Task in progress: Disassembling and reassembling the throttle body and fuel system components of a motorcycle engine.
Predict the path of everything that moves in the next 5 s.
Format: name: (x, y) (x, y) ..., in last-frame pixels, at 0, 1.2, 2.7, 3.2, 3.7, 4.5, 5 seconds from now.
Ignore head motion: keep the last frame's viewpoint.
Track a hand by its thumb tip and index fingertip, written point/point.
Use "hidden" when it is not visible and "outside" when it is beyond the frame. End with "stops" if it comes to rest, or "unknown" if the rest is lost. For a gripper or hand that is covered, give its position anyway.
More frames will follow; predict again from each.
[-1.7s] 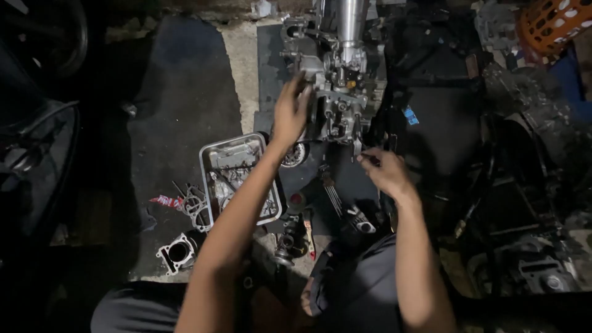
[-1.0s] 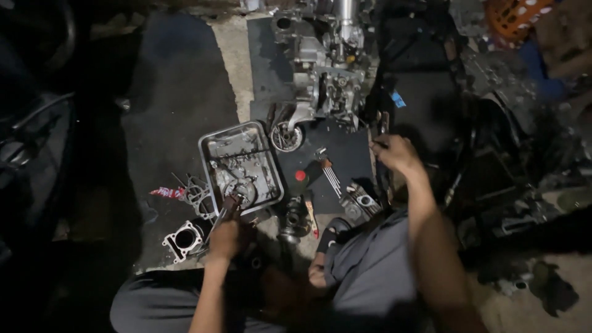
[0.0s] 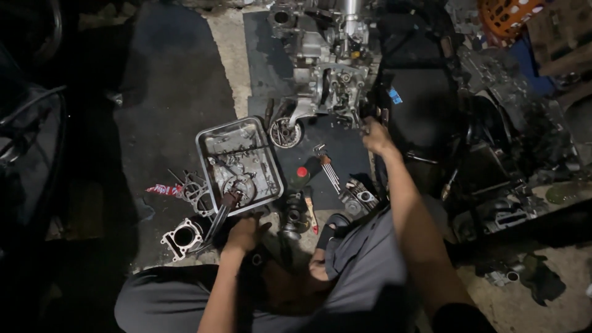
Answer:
left hand: (258, 234)/(258, 230) (260, 232)/(263, 228) (256, 229)/(258, 229) (272, 224)/(262, 219) (272, 224)/(260, 227) (262, 227)/(261, 222) (271, 226)/(266, 219)
right hand: (363, 137)/(363, 123) (342, 158)/(349, 155) (361, 114)/(351, 116) (361, 84)/(345, 117) (358, 82)/(343, 117) (340, 84)/(357, 88) (374, 73)/(370, 91)

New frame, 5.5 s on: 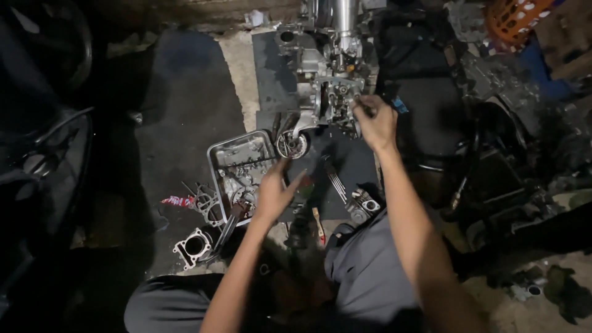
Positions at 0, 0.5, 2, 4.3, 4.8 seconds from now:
left hand: (305, 171)/(290, 156) (338, 123)/(328, 101) (338, 140)/(323, 130) unknown
right hand: (353, 106)/(361, 100) (353, 110)/(363, 102) (347, 141)/(353, 132) unknown

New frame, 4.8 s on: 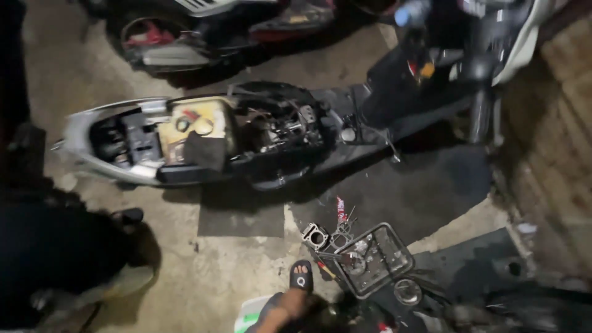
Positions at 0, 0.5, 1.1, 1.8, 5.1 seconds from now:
silver carburetor with flared intake: outside outside outside outside (356, 237)
left hand: (312, 301)/(306, 302) outside outside (249, 304)/(245, 302) unknown

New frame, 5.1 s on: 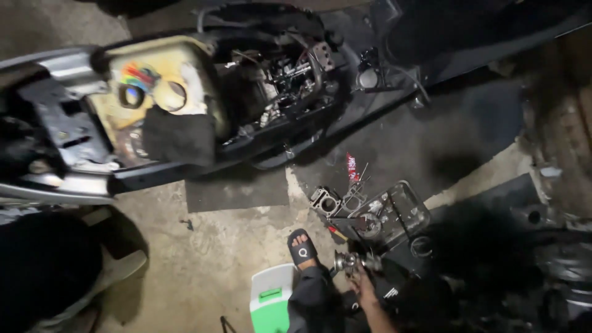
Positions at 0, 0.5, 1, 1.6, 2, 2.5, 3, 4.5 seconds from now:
silver carburetor with flared intake: (356, 263) (325, 294) (323, 281) (343, 150) (331, 144) (323, 160) (318, 131) (269, 23)
right hand: (359, 263)/(351, 266) (348, 284)/(339, 273) (357, 258)/(342, 261) (362, 161)/(352, 158) (364, 81)/(362, 80) (355, 100)/(353, 94) (350, 110)/(350, 96) (352, 39)/(332, 24)

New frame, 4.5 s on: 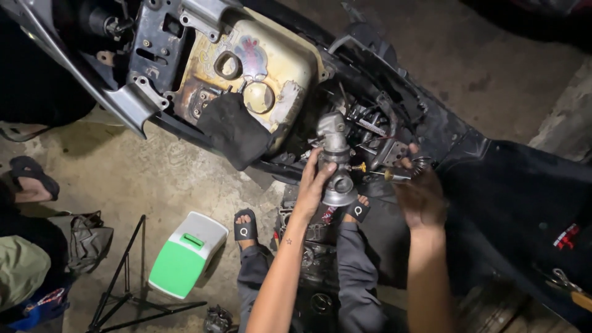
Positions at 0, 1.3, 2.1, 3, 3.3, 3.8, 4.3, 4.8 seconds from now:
silver carburetor with flared intake: (337, 162) (344, 183) (315, 233) (358, 180) (356, 185) (359, 196) (367, 195) (373, 197)
cylindrical throttle slide with spring: (405, 172) (400, 181) (400, 194) (408, 206) (409, 203) (412, 199) (404, 200) (393, 203)
left hand: (337, 166)/(332, 147) (329, 182)/(345, 160) (329, 244)/(315, 234) (346, 179)/(358, 161) (345, 181)/(361, 167) (354, 192)/(366, 169) (358, 186)/(370, 177) (364, 186)/(374, 173)
right hand: (419, 183)/(412, 145) (418, 188)/(423, 169) (421, 201)/(418, 180) (416, 223)/(430, 196) (417, 218)/(430, 192) (415, 215)/(438, 190) (405, 214)/(432, 193) (396, 212)/(417, 196)

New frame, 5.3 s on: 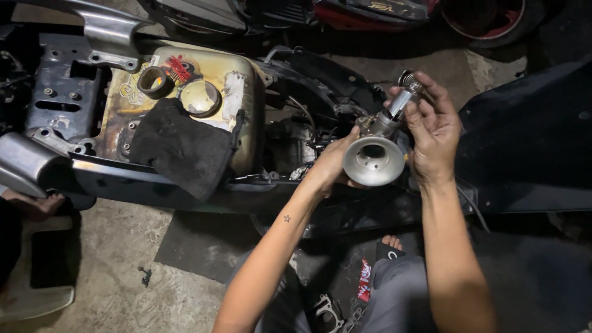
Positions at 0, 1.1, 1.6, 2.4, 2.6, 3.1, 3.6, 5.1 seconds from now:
silver carburetor with flared intake: (374, 151) (381, 141) (377, 144) (373, 137) (374, 135) (372, 133) (374, 129) (338, 144)
cylindrical throttle slide with spring: (401, 98) (402, 86) (393, 92) (384, 84) (383, 81) (379, 81) (380, 78) (357, 91)
left hand: (361, 125)/(369, 140) (365, 125)/(366, 136) (373, 143)/(367, 145) (362, 143)/(359, 137) (363, 142)/(359, 135) (367, 144)/(358, 136) (394, 154)/(362, 138) (336, 166)/(322, 131)
right hand: (406, 103)/(420, 75) (398, 98)/(408, 80) (394, 103)/(397, 85) (359, 159)/(379, 90) (361, 143)/(385, 84) (364, 129)/(379, 90) (371, 119)/(383, 79) (359, 98)/(355, 100)

